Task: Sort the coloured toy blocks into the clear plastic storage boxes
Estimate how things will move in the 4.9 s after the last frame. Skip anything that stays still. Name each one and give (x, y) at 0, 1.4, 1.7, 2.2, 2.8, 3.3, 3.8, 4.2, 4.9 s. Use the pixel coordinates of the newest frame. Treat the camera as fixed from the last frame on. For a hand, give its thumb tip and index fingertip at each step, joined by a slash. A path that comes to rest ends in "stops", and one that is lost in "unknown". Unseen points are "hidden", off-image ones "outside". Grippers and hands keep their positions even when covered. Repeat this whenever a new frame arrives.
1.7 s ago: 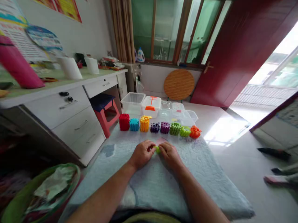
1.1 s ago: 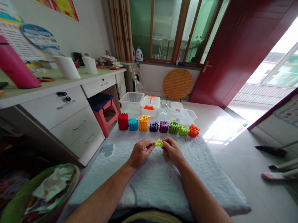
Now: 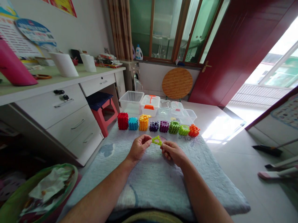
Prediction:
lime green triangular block: (157, 141) (173, 130) (187, 125) (186, 127) (185, 126) hidden hidden hidden hidden
right hand: (161, 144)/(162, 149) (176, 137)/(176, 140) (186, 129)/(186, 132) (185, 128)/(185, 132) (185, 133)/(185, 136) (192, 136)/(192, 138) (192, 136)/(191, 138) (191, 137)/(190, 138) (200, 124)/(199, 123)

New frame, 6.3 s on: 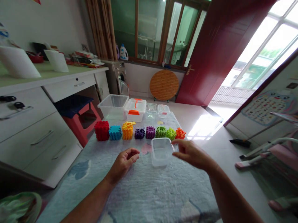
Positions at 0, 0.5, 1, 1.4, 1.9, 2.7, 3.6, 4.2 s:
stack of orange open-frame blocks: (181, 133) (179, 133) (177, 133) (179, 133) (168, 141) (158, 153) stops
right hand: (175, 150)/(173, 145) (179, 143)/(174, 127) (178, 141)/(174, 130) (180, 139)/(176, 131) (169, 150)/(162, 140) (158, 157)/(157, 156) (164, 147)/(156, 148) (178, 141)/(178, 133)

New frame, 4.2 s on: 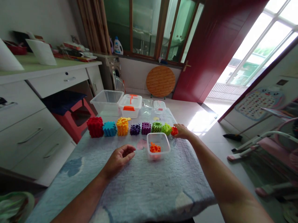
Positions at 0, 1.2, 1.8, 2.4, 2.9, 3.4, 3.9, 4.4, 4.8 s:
small square clear box: (158, 146) (158, 146) (158, 146) (158, 146) (158, 146) (157, 146) (173, 131) (180, 115) (175, 117)
stack of orange square blocks: (175, 131) (164, 134) (155, 147) (155, 147) (155, 147) (155, 147) (173, 132) (178, 115) (174, 117)
left hand: (136, 154)/(135, 152) (136, 153)/(135, 152) (136, 154)/(136, 152) (139, 155)/(139, 152) (153, 156)/(149, 141) (148, 154)/(147, 144) (141, 148)/(142, 142) (136, 145)/(137, 141) (136, 145)/(138, 142)
right hand: (174, 136)/(173, 128) (167, 141)/(163, 134) (160, 150)/(156, 143) (171, 142)/(170, 145) (166, 151)/(164, 147) (167, 153)/(164, 156) (185, 140)/(183, 141) (187, 119)/(184, 121) (182, 120)/(179, 121)

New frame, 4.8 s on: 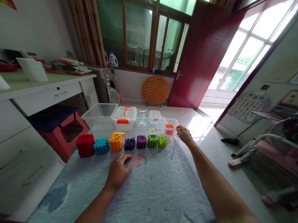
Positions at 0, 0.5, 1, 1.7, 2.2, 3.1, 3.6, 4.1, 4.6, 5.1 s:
clear box with pink latches: (155, 117) (155, 117) (155, 117) (154, 116) (154, 116) (142, 154) (138, 167) stops
clear lid with handle: (155, 115) (155, 115) (155, 115) (154, 114) (154, 114) (142, 151) (138, 163) stops
left hand: (131, 163)/(133, 159) (131, 163)/(133, 159) (131, 163)/(133, 160) (131, 163)/(134, 161) (131, 164)/(134, 161) (115, 154)/(121, 148) (127, 157)/(127, 151) (127, 157)/(127, 153) (124, 157)/(126, 155) (125, 157)/(125, 159)
right hand: (178, 130)/(175, 131) (177, 132)/(174, 131) (179, 129)/(175, 125) (155, 119)/(153, 117) (155, 118)/(153, 117) (157, 165)/(147, 153) (143, 182)/(147, 150) (148, 161)/(151, 152) (150, 159)/(149, 153) (150, 159)/(150, 153)

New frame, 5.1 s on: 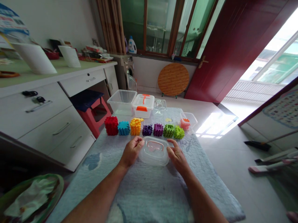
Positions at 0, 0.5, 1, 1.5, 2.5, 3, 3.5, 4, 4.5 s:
clear box with pink latches: (154, 153) (154, 152) (154, 151) (153, 152) (159, 157) (159, 162) (161, 162) (160, 163) (160, 168)
clear lid with handle: (154, 149) (154, 148) (153, 147) (154, 148) (191, 158) (193, 161) stops
stack of lime green blocks: (179, 131) (179, 131) (179, 131) (179, 131) (179, 131) (179, 131) (179, 130) (181, 132) (159, 161)
left hand: (144, 141)/(144, 143) (144, 141)/(145, 139) (142, 140)/(145, 140) (144, 141)/(146, 141) (149, 151)/(150, 140) (151, 144)/(152, 142) (151, 144)/(153, 142) (153, 145)/(153, 142) (153, 146)/(153, 142)
right hand: (167, 147)/(166, 142) (168, 148)/(165, 141) (169, 145)/(165, 144) (165, 149)/(162, 147) (194, 158)/(193, 150) (179, 137)/(179, 125) (179, 137)/(177, 124) (182, 139)/(178, 126) (163, 168)/(152, 154)

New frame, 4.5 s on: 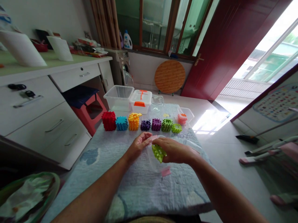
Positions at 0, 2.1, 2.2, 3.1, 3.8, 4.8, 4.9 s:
stack of lime green blocks: (159, 152) (159, 162) stops
short stack of lime green blocks: (176, 128) (175, 128) (175, 129) (160, 144) (154, 151) (155, 154) (155, 154)
right hand: (162, 159)/(151, 146) (176, 134)/(173, 126) (176, 134)/(173, 126) (163, 147)/(157, 142) (156, 147)/(154, 145) (160, 154)/(157, 151) (160, 157)/(156, 151)

